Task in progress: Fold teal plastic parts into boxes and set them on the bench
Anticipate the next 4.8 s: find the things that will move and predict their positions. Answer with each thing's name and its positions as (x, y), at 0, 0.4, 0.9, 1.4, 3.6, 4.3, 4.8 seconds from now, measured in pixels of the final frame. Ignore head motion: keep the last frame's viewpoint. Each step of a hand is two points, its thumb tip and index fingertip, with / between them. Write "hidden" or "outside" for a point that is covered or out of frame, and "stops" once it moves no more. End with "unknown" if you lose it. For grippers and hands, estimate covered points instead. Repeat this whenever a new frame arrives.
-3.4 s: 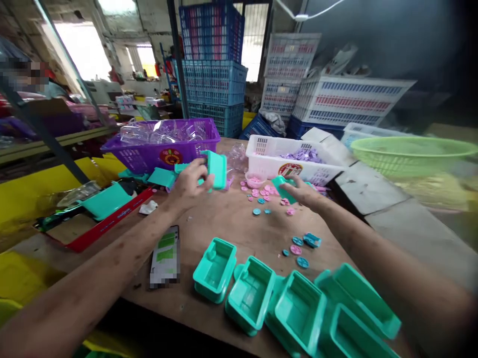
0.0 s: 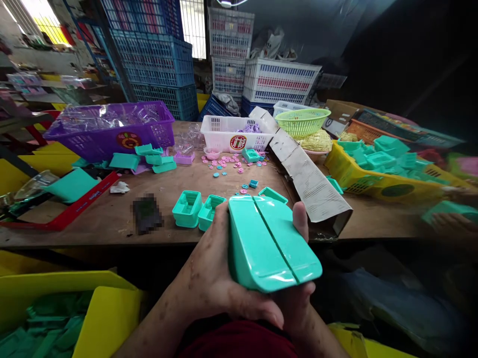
teal plastic box half: (251, 246) (248, 242) (243, 235) (271, 260) (263, 266) (253, 256) (244, 253)
teal plastic box half: (288, 239) (277, 227) (243, 209) (262, 226) (256, 241) (245, 238) (242, 232)
left hand: (286, 333)/(245, 201) (232, 233)/(246, 203) (262, 260)/(228, 206) (286, 292)/(243, 225) (252, 269)/(259, 229) (252, 260)/(246, 218) unknown
right hand: (302, 285)/(298, 209) (306, 246)/(282, 200) (280, 234)/(266, 201) (309, 228)/(275, 210) (290, 229)/(253, 237) (284, 223)/(249, 228) (257, 231)/(239, 219)

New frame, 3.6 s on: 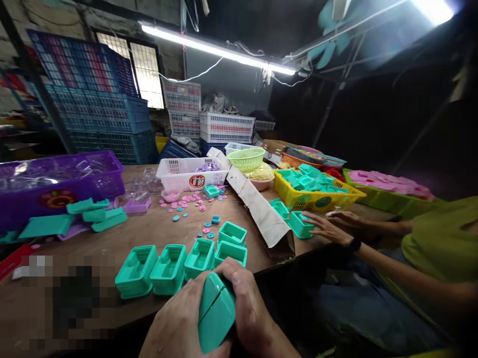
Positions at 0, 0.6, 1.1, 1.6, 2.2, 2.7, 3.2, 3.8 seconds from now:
teal plastic box half: (218, 322) (208, 313) (193, 316) (175, 318) (175, 337) (205, 325) (201, 322) (175, 343)
teal plastic box half: (210, 293) (199, 294) (191, 290) (174, 292) (178, 304) (199, 288) (194, 290) (175, 300)
left hand: (212, 331)/(215, 276) (213, 318)/(203, 267) unknown
right hand: (231, 272)/(205, 290) (225, 268)/(202, 280) (203, 283)/(191, 273) (176, 307)/(176, 276) (197, 299)/(184, 287) (227, 273)/(203, 274) (225, 307)/(203, 266) (189, 322)/(182, 270)

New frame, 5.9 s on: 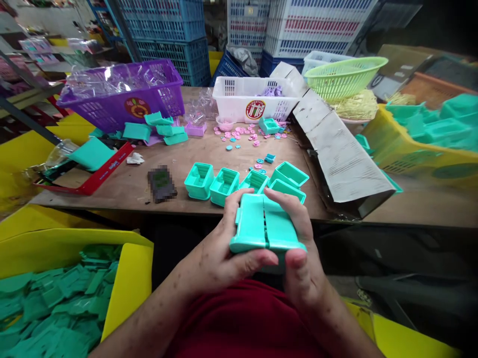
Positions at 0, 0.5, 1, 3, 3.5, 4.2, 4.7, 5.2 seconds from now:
teal plastic box half: (251, 223) (256, 227) (258, 250) (269, 275) (284, 247) (295, 225) (278, 262) (280, 268)
teal plastic box half: (281, 226) (283, 225) (291, 246) (250, 244) (267, 209) (274, 203) (302, 284) (279, 232)
left hand: (276, 264)/(254, 191) (291, 300)/(254, 187) (287, 349)/(253, 202) (228, 178)/(258, 202) (301, 287)/(246, 196) (297, 252)/(261, 191) (275, 252)/(284, 206) (318, 334)/(266, 203)
right hand: (289, 260)/(266, 195) (287, 237)/(279, 184) unknown

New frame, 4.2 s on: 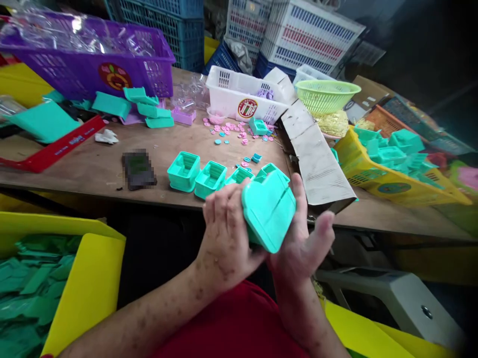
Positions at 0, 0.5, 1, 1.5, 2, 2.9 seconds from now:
teal plastic box half: (278, 221) (263, 254) (268, 259) (266, 275) (261, 251) (230, 239)
teal plastic box half: (261, 199) (284, 273) (269, 226) (260, 237) (255, 221) (237, 211)
left hand: (276, 245)/(253, 186) (265, 244)/(273, 202) (294, 317)/(259, 197) (313, 342)/(258, 216) (286, 289)/(252, 208) (220, 230)/(234, 195)
right hand: (325, 196)/(289, 173) (298, 219)/(286, 175) (318, 264)/(281, 198) (300, 246)/(269, 202) (293, 214)/(260, 207) (221, 302)/(263, 186)

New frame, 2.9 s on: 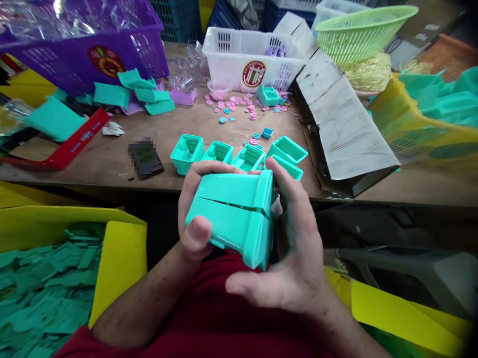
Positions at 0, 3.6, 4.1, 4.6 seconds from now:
teal plastic box half: (226, 224) (282, 229) (290, 230) (298, 231)
teal plastic box half: (233, 191) (278, 199) (282, 194) (290, 198)
left hand: (205, 214)/(233, 172) (308, 246)/(268, 175) (277, 294)/(273, 175) (275, 240)/(263, 185)
right hand: (217, 295)/(268, 158) (317, 192)/(282, 181) (332, 180)/(298, 176) (321, 187)/(311, 172)

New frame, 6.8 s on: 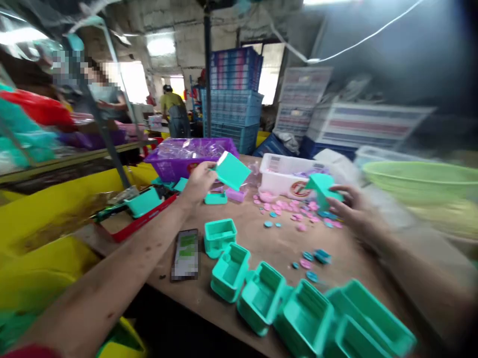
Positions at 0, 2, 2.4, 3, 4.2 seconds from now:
teal plastic box half: (232, 170) outside hidden hidden hidden
teal plastic box half: (323, 190) hidden outside outside hidden
left hand: (219, 172)/(219, 168) outside unknown

